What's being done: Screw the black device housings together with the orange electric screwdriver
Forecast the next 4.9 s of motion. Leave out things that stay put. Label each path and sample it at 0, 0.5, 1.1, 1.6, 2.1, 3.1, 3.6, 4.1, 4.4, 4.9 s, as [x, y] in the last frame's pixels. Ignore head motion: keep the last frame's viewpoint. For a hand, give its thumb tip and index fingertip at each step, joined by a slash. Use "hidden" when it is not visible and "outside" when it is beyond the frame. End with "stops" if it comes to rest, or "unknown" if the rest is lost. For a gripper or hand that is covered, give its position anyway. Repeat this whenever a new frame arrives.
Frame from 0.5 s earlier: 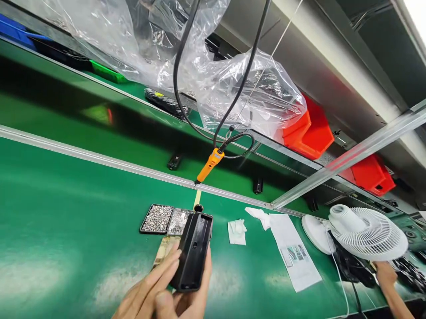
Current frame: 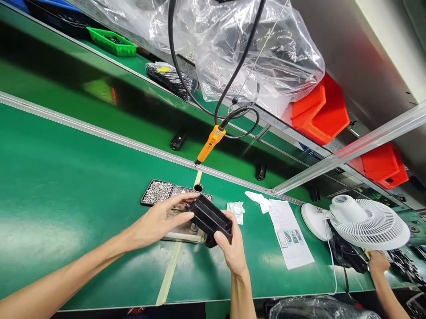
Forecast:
black device housing: [211, 219] [197, 224] [193, 226] [194, 226] stops
left hand: [193, 212]/[198, 194] [180, 227]/[187, 207] [179, 231]/[185, 210] [178, 231]/[185, 210] [165, 216]/[174, 205] [189, 190]/[187, 195] [189, 187]/[188, 193] [191, 196]/[188, 202] [196, 219]/[195, 227] [182, 235]/[195, 225]
right hand: [216, 231]/[217, 214] [205, 234]/[207, 213] [209, 231]/[204, 213] [212, 217]/[204, 211] [197, 203]/[196, 201] [216, 204]/[212, 206] [226, 204]/[222, 205] stops

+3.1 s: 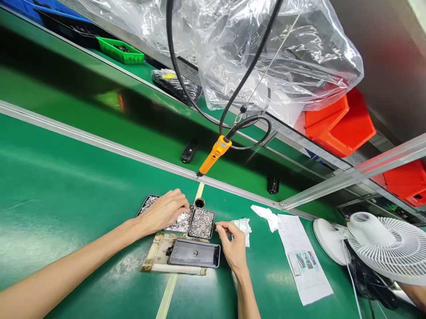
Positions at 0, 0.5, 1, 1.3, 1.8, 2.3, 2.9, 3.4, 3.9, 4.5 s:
small metal washer: hidden hidden hidden hidden hidden [184, 252] [196, 253] stops
left hand: [188, 208]/[187, 212] [189, 204]/[187, 210] [190, 218]/[187, 224] [195, 249]/[193, 258] [177, 267]/[194, 254] [192, 283]/[201, 256] [187, 266]/[192, 251] [158, 208]/[156, 214] [157, 213]/[162, 216] [156, 221]/[163, 220]
right hand: [219, 225]/[215, 226] [230, 224]/[226, 223] [229, 224]/[225, 223] [228, 225]/[224, 224] [228, 224]/[224, 223] [227, 224]/[225, 223] [227, 224]/[224, 223] [226, 224]/[225, 223] [230, 216]/[230, 214] [200, 154]/[211, 146]

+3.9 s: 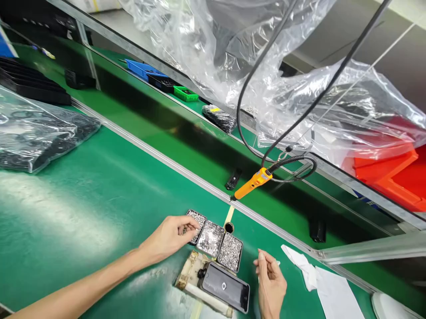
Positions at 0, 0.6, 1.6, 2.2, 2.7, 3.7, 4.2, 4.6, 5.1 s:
orange electric screwdriver: [252, 184] [250, 189] [247, 224] [251, 225] [254, 224] [255, 208] [253, 208] [258, 209] [258, 209]
left hand: [197, 229]/[199, 232] [197, 237]/[200, 237] [196, 251]/[202, 256] [197, 248]/[204, 254] [201, 246]/[210, 248] [209, 303]/[221, 262] [210, 297]/[221, 262] stops
right hand: [261, 252]/[259, 248] [242, 182]/[250, 174] [234, 210]/[227, 219] [235, 208]/[234, 219] [237, 207]/[238, 219] [244, 196]/[247, 202] [244, 197]/[246, 203] [247, 197]/[250, 203] [248, 198]/[251, 204]

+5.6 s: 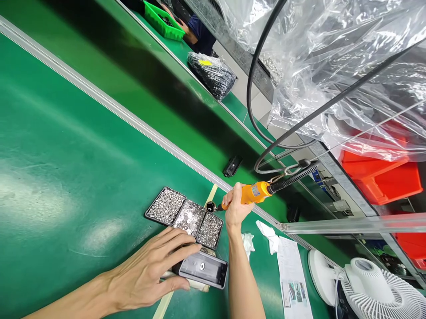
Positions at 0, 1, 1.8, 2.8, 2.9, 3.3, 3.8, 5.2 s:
black device housing: [202, 268] [200, 270] [200, 268] [193, 266] [195, 268] [210, 271] [214, 257] [206, 260]
orange electric screwdriver: [246, 195] hidden hidden hidden hidden [314, 241] [313, 194] [313, 194]
crumpled white wiping cloth: [248, 244] [248, 244] [248, 244] [248, 244] [248, 244] [248, 244] [245, 269] [227, 267]
left hand: [185, 276]/[201, 249] [188, 273]/[201, 249] [189, 276]/[201, 249] [186, 275]/[199, 251] [184, 274]/[198, 251] [203, 281]/[218, 257] [222, 254]/[219, 245] [210, 254]/[210, 241]
right hand: [237, 183]/[239, 189] [261, 249]/[252, 256] [251, 248]/[246, 253] [234, 255]/[236, 263] [247, 251]/[245, 251] [259, 222]/[263, 207] [249, 281]/[247, 268] [216, 294]/[212, 275]

